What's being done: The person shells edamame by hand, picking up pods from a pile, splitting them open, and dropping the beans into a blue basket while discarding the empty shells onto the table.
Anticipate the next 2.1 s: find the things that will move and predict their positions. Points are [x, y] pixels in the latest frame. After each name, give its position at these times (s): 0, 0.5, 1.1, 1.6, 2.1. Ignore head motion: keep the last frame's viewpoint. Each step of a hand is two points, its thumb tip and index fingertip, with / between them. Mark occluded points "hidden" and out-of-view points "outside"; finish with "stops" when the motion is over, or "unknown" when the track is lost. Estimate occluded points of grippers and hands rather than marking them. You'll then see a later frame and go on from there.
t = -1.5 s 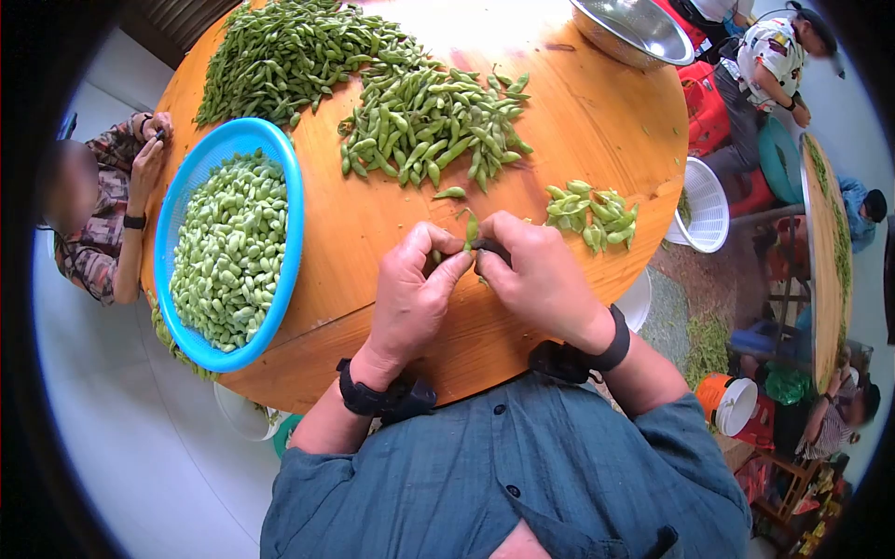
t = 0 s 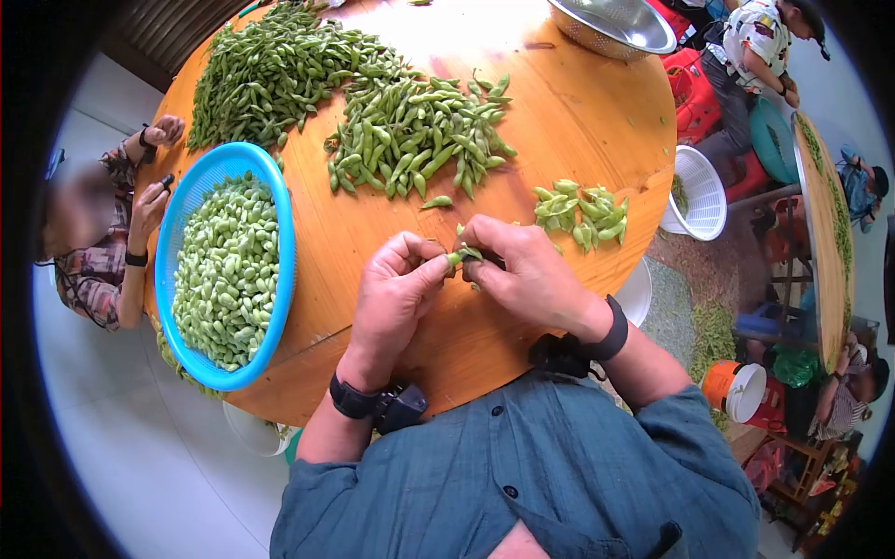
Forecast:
small black shelling tool: [488, 257] [499, 298] [481, 249] [477, 254] [486, 257]
left hand: [439, 256]/[433, 255] [442, 254]/[436, 250] [422, 234]/[435, 252] [420, 233]/[438, 255] [425, 245]/[442, 274]
right hand: [471, 258]/[471, 246] [459, 258]/[459, 262] [456, 255]/[461, 253] [444, 258]/[446, 242] [462, 256]/[475, 253]

